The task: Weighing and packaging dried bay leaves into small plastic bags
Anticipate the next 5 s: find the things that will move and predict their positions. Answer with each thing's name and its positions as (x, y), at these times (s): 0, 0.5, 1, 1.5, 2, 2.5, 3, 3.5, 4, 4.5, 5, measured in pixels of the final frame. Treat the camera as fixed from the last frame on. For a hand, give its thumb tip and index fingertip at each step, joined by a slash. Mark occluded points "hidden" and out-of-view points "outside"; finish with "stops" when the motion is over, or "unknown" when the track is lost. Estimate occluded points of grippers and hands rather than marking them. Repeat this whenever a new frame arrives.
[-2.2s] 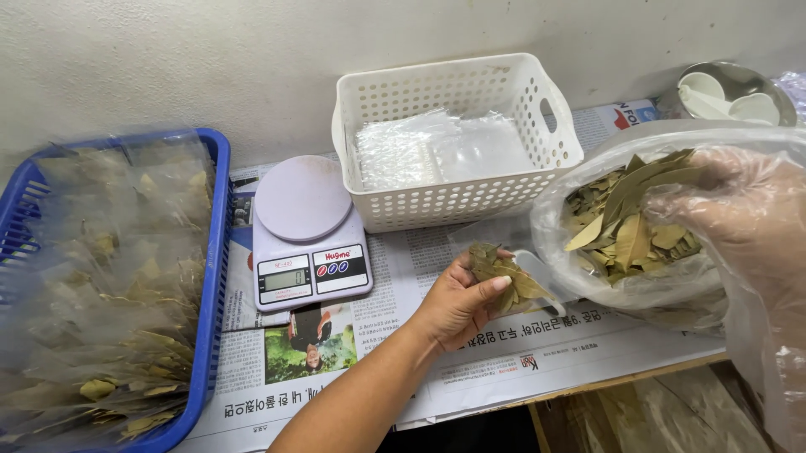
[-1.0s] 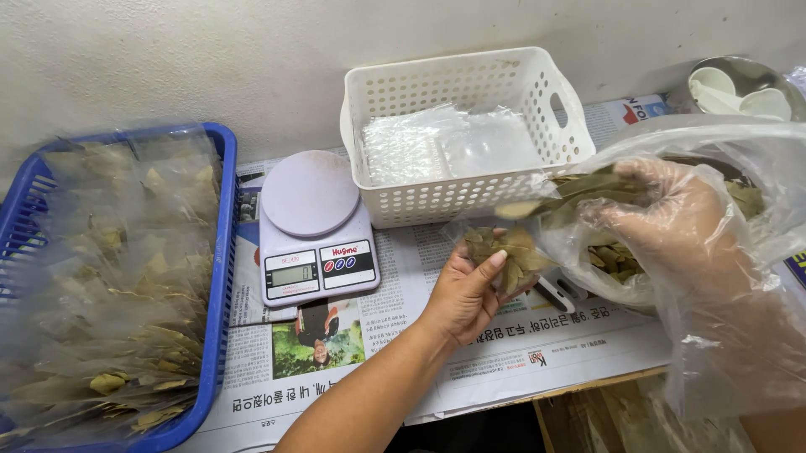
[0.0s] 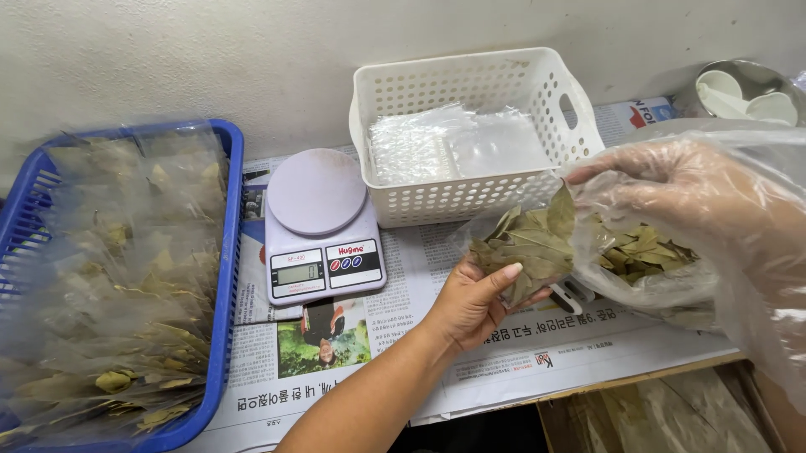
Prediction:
small clear plastic bag for bay leaves: (529, 248) (524, 243) (517, 250) (527, 253) (521, 254) (530, 261) (537, 254) (535, 259) (528, 245) (423, 255) (301, 173)
left hand: (518, 269)/(523, 240) (518, 272)/(528, 244) (522, 275)/(537, 242) (500, 255)/(505, 246) (505, 260)/(499, 243) (510, 270)/(504, 262) (512, 271)/(510, 253) (516, 271)/(521, 248) (510, 264)/(511, 240) (418, 272)/(410, 239) (289, 342)/(244, 304)
right hand: (606, 196)/(566, 182) (573, 175)/(579, 175) (538, 191)/(522, 196) (591, 232)/(583, 236) (602, 239)/(604, 209) (707, 175)/(718, 178) (594, 220)/(576, 215) (567, 226)/(581, 239) (605, 161)/(598, 204) (447, 219)/(446, 221) (292, 140)/(289, 144)

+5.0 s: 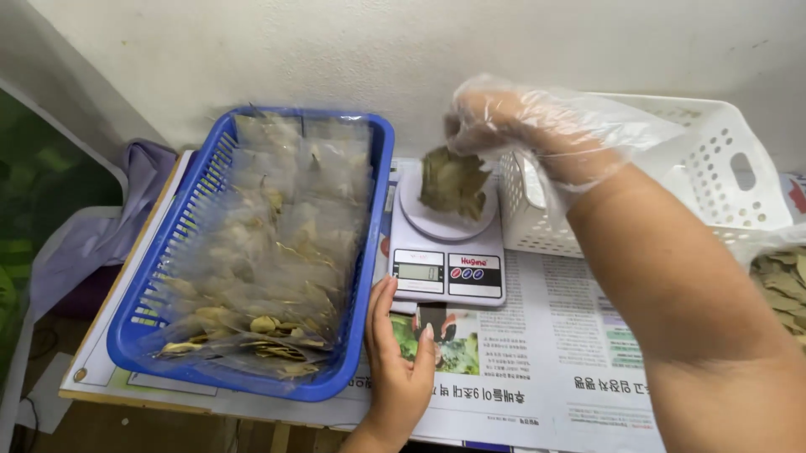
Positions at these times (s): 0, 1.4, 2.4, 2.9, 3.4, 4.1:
small clear plastic bag for bay leaves: (453, 179) (453, 193) (508, 294) (521, 309) (511, 313) (490, 305)
left hand: (421, 330)/(392, 285) (506, 354)/(459, 272) (502, 306)/(487, 272) (521, 329)/(506, 303) (529, 329)/(528, 308) (501, 312)/(487, 282)
right hand: (457, 148)/(448, 151) (446, 172)/(471, 162) (539, 250)/(519, 243) (559, 302)/(538, 280) (566, 306)/(562, 298) (761, 260)/outside

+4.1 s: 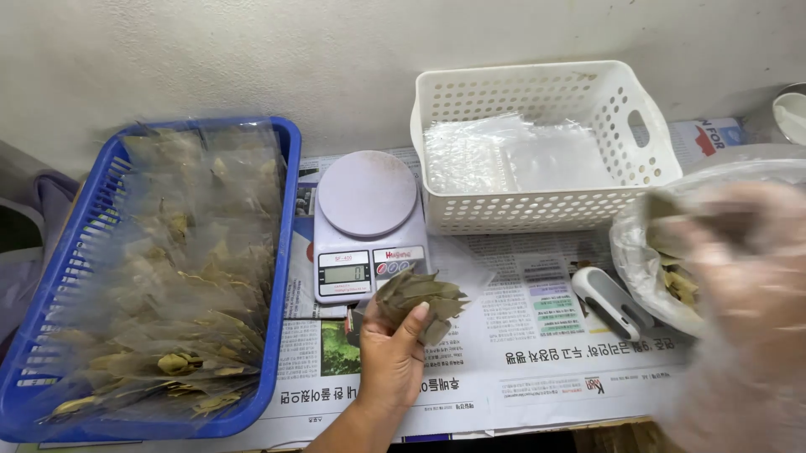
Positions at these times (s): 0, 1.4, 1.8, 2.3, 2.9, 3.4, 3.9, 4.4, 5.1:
small clear plastic bag for bay leaves: (424, 297) (367, 176) (366, 181) (369, 185) (364, 197) (367, 308) (359, 271) (136, 122) (139, 181)
left hand: (427, 305)/(414, 276) (323, 317)/(288, 285) (321, 322)/(286, 291) (337, 318)/(287, 289) (349, 318)/(320, 287) (368, 316)/(340, 287) (361, 402)/(330, 321) (112, 203)/(143, 158) (148, 255)/(159, 227)
right hand: (666, 218)/(714, 197) (398, 91)/(383, 110) (417, 83)/(386, 128) (343, 172)/(364, 155) (378, 139)/(375, 148) (373, 277)/(361, 248) (380, 245)/(386, 276) (187, 93)/(185, 109) (156, 149)/(173, 159)

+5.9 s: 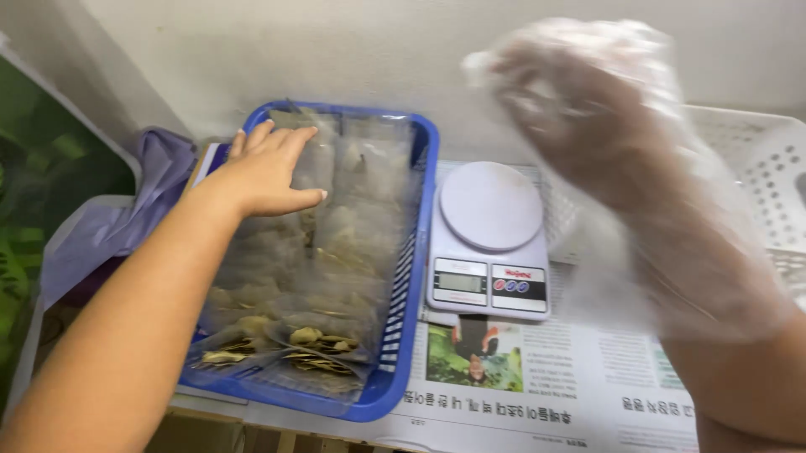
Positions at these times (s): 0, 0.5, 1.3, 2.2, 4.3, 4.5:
small clear plastic bag for bay leaves: hidden hidden (700, 202) (774, 182) (688, 340) (687, 338)
left hand: (323, 196)/(314, 129) (572, 154)/(605, 151) (686, 177)/(666, 186) (742, 189)/(744, 198) (654, 321)/(646, 335) (655, 327)/(645, 337)
right hand: (479, 74)/(483, 69) (713, 313)/(703, 288) (629, 341)/(647, 349) (768, 333)/(777, 327) outside outside

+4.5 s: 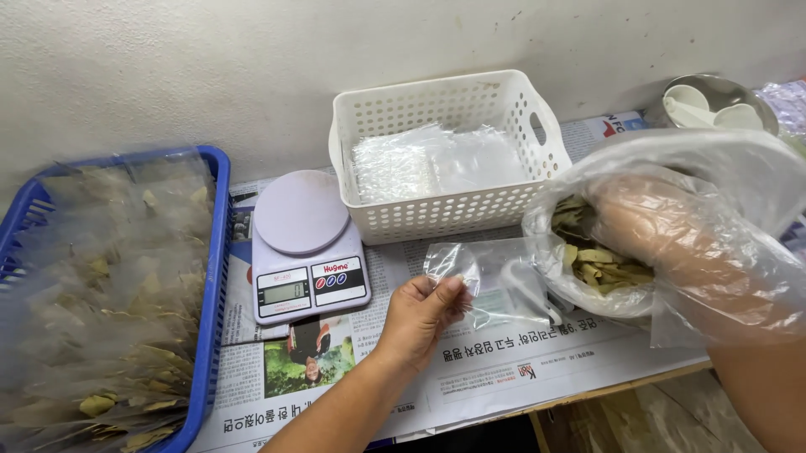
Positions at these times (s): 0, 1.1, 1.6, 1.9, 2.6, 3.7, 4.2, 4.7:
small clear plastic bag for bay leaves: (485, 282) (489, 276) (480, 272) (483, 277) (482, 277) (472, 269) (478, 278) (482, 283)
small bunch of dried bay leaves: hidden hidden hidden (616, 221) (531, 246) (482, 276) (484, 289) (491, 298)
left hand: (457, 281)/(455, 291) (465, 272)/(458, 283) (454, 275)/(448, 286) (460, 281)/(454, 288) (461, 283)/(456, 288) (458, 281)/(456, 271) (470, 293)/(472, 277) (469, 296)/(462, 284)
right hand: (605, 219)/(602, 181) (677, 216)/(618, 202) (622, 180)/(633, 171) (619, 209)/(620, 208) (542, 245)/(552, 224) (521, 274)/(496, 260) (544, 278)/(518, 265) (563, 242)/(581, 189)

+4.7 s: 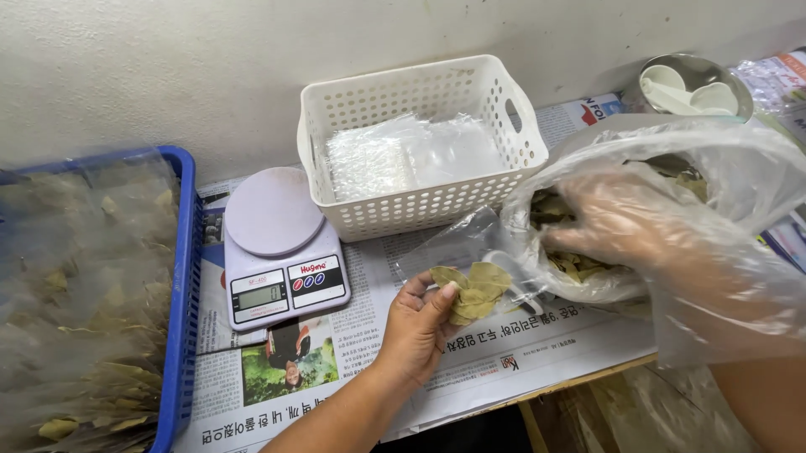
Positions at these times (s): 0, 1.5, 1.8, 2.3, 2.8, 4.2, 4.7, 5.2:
small clear plastic bag for bay leaves: (463, 274) (471, 286) (473, 286) (473, 283) (467, 270) (455, 292) (457, 278) (462, 277)
small bunch of dried bay leaves: hidden (545, 270) (507, 250) (506, 260) (492, 224) hidden hidden hidden
left hand: (451, 288)/(444, 276) (428, 274)/(446, 278) (430, 274)/(448, 275) (431, 275)/(449, 272) (451, 283)/(449, 255) (474, 311)/(470, 264) (468, 300)/(456, 277) (475, 309)/(452, 269)
right hand: (543, 230)/(560, 175) (573, 269)/(593, 280) (517, 246)/(551, 266) (530, 250)/(539, 267) (486, 225)/(491, 223) (552, 208)/(507, 221) (583, 208)/(581, 202) (565, 226)/(561, 222)

